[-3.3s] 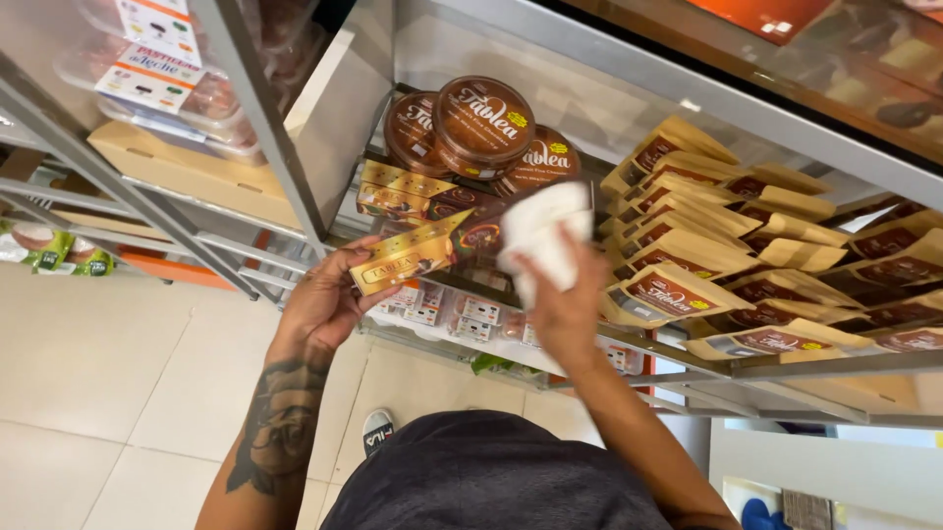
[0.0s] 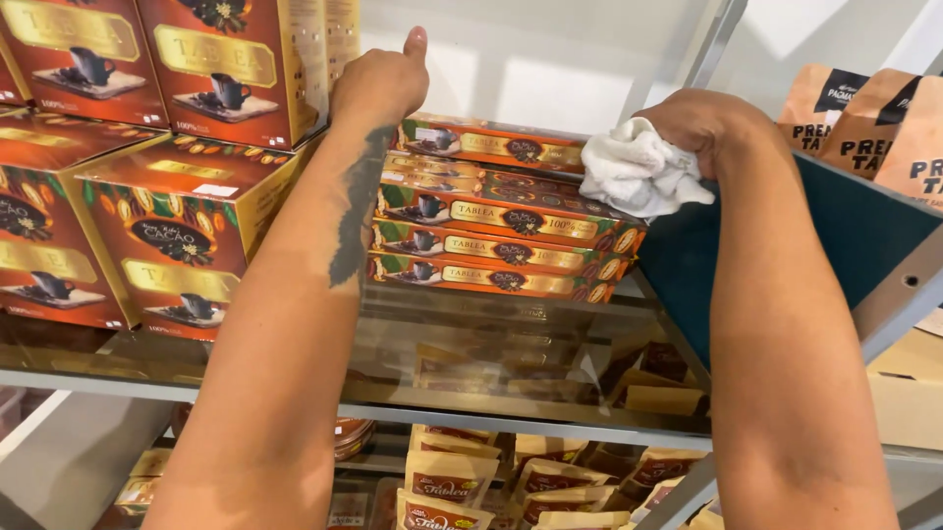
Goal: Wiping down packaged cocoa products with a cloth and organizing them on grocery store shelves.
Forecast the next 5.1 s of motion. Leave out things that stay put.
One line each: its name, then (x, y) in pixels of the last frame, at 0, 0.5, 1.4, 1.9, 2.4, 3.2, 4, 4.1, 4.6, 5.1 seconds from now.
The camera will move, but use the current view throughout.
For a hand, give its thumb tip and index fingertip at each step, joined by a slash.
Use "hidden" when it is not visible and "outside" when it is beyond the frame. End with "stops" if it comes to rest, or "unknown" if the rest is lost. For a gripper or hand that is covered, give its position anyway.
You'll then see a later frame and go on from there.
white cloth: (641, 169) (687, 205) (456, 411) outside outside outside outside outside outside outside
long orange tablea box: (498, 146) (518, 180) hidden hidden hidden hidden hidden hidden hidden hidden
long orange tablea box: (190, 516) (190, 516) (190, 516) (190, 516) (239, 506) outside outside outside outside outside
left hand: (414, 31)/(393, 82) (443, 115)/(420, 123) (456, 258)/(458, 233) (195, 515)/(208, 483) (158, 509)/(144, 501) outside outside outside/(153, 527) outside outside
right hand: (904, 96)/(887, 87) (723, 162)/(717, 164) unknown

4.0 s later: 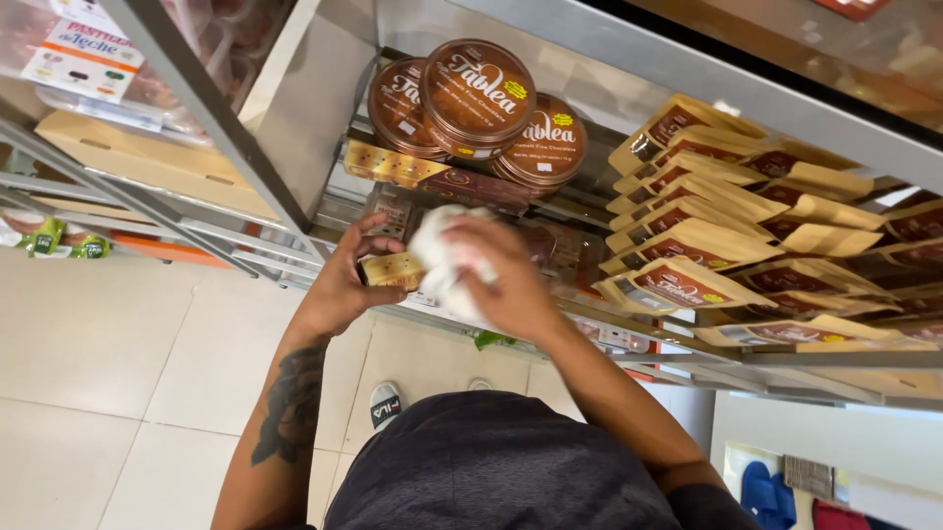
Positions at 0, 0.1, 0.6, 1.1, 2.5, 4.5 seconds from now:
white cloth: (446, 258) (417, 272) (570, 263) (811, 362) outside outside
long orange tablea box: (464, 259) (475, 260) (453, 268) (582, 316) outside hidden
left hand: (404, 297)/(393, 221) (405, 303)/(393, 217) (370, 280)/(373, 251) (419, 285)/(434, 252) outside outside
right hand: (468, 273)/(450, 244) (444, 293)/(414, 267) (591, 264)/(564, 233) (792, 412)/(803, 326) outside outside

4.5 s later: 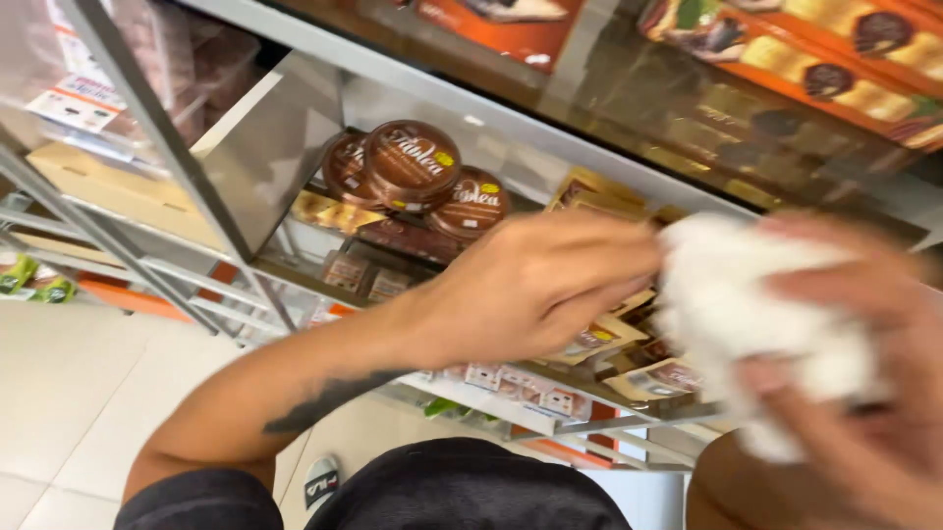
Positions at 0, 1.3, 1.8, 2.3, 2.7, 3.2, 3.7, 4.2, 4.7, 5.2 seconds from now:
white cloth: (759, 317) (354, 267) (429, 248) (477, 259) (511, 286) (664, 342) outside outside outside outside
long orange tablea box: (380, 230) (399, 248) (380, 269) (365, 258) (400, 253) (502, 311) outside outside outside outside
left hand: (632, 287)/(655, 256) (340, 286)/(336, 247) (322, 272)/(328, 267) (272, 270)/(293, 273) (291, 245)/(326, 262) (359, 345)/(380, 271) outside outside outside outside
right hand: (675, 387)/(689, 304) (368, 296)/(358, 267) (427, 269)/(426, 243) (479, 261)/(479, 226) (515, 245)/(520, 221) (668, 349)/(686, 296) outside outside outside outside

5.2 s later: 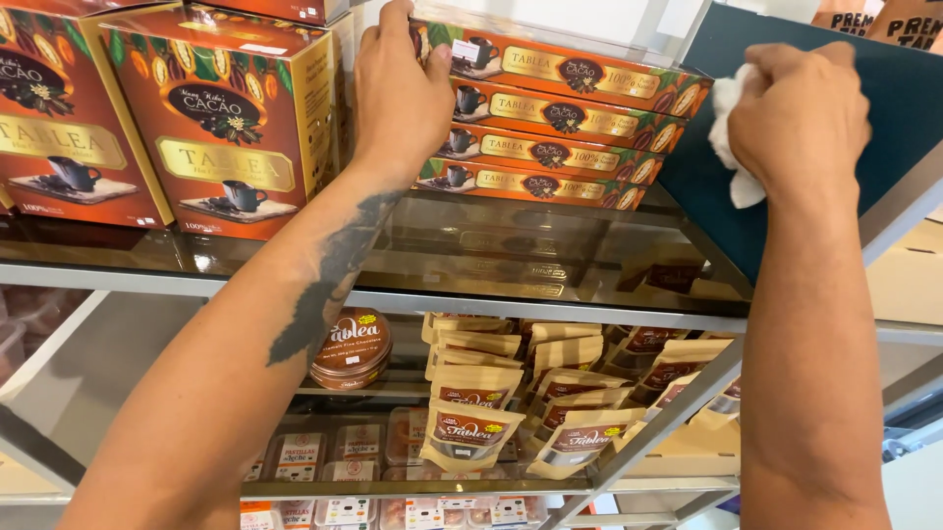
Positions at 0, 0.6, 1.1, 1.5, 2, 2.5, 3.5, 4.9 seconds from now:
white cloth: (734, 135) (713, 167) (706, 179) (750, 168) (574, 210) (366, 224) (424, 249) (932, 264)
left hand: (439, 51)/(408, 3) (428, 40)/(417, 16) (422, 21)/(424, 38) (444, 41)/(426, 26) (442, 358)/(444, 298) (398, 350)/(376, 260) (394, 329)/(381, 267) unknown
right hand: (744, 78)/(745, 63) (738, 111)/(710, 92) (722, 128)/(704, 109) (745, 138)/(792, 109) (572, 252)/(580, 209) (438, 268)/(400, 232) (438, 321)/(418, 280) (840, 329)/(873, 310)

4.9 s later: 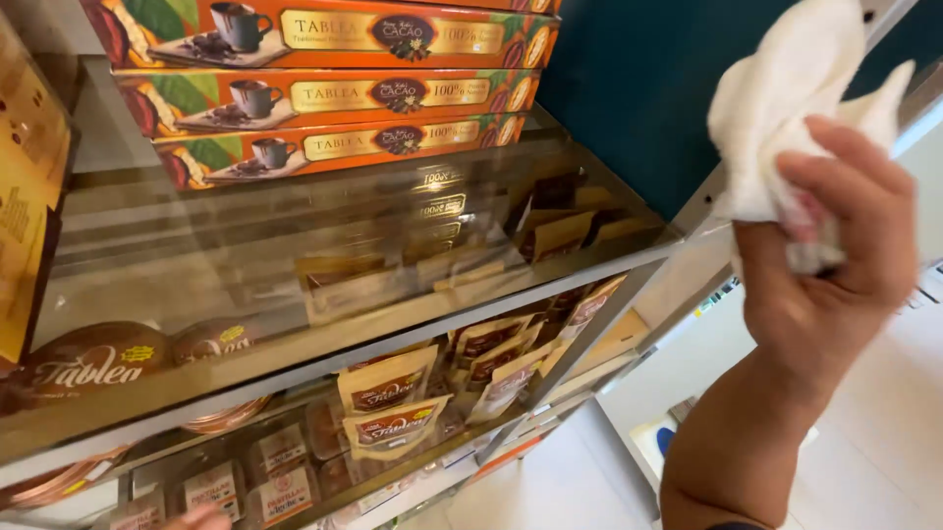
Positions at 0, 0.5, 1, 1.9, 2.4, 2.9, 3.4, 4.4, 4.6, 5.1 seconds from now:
white cloth: (796, 125) (749, 292) (754, 340) (682, 395) (749, 320) (742, 316) (737, 313) (756, 329) (755, 329) (732, 329)
brown Tablea pouch: hidden hidden hidden (688, 259) (688, 259) (688, 259) (680, 258) (692, 249) (697, 247) (795, 238)
right hand: (724, 221)/(753, 194) (717, 365)/(731, 325) (812, 388)/(807, 366) (716, 428)/(700, 396) (776, 341)/(754, 306) (766, 329)/(740, 299) (759, 325)/(736, 297) (781, 339)/(753, 315) (782, 339)/(753, 315) (758, 338)/(730, 314)

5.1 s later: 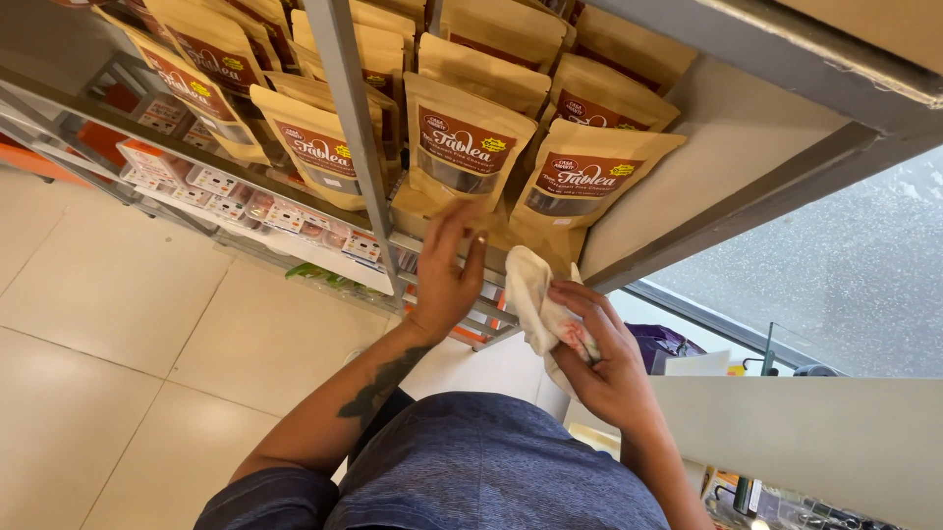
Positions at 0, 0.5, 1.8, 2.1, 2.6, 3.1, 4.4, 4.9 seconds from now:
white cloth: (545, 309) (551, 236) (579, 187) (551, 187) (512, 261) (337, 286) (138, 124) (166, 129)
brown Tablea pouch: (584, 180) (584, 180) (567, 202) (562, 206) (580, 191) (580, 191) hidden hidden
brown Tablea pouch: (184, 85) (184, 85) (184, 85) (184, 85) (184, 85) (184, 85) (184, 85) (193, 119)
left hand: (484, 236)/(481, 204) (506, 231)/(503, 205) (431, 191)/(411, 157) (438, 210)/(407, 169) (406, 264)/(379, 227) (318, 264)/(332, 243) (108, 112)/(98, 67) (164, 140)/(173, 87)
right hand: (561, 348)/(556, 293) (574, 268)/(583, 166) (596, 194)/(611, 191) (572, 192)/(584, 185) (534, 293)/(515, 229) (365, 314)/(339, 273) (147, 140)/(144, 45) (181, 129)/(184, 76)

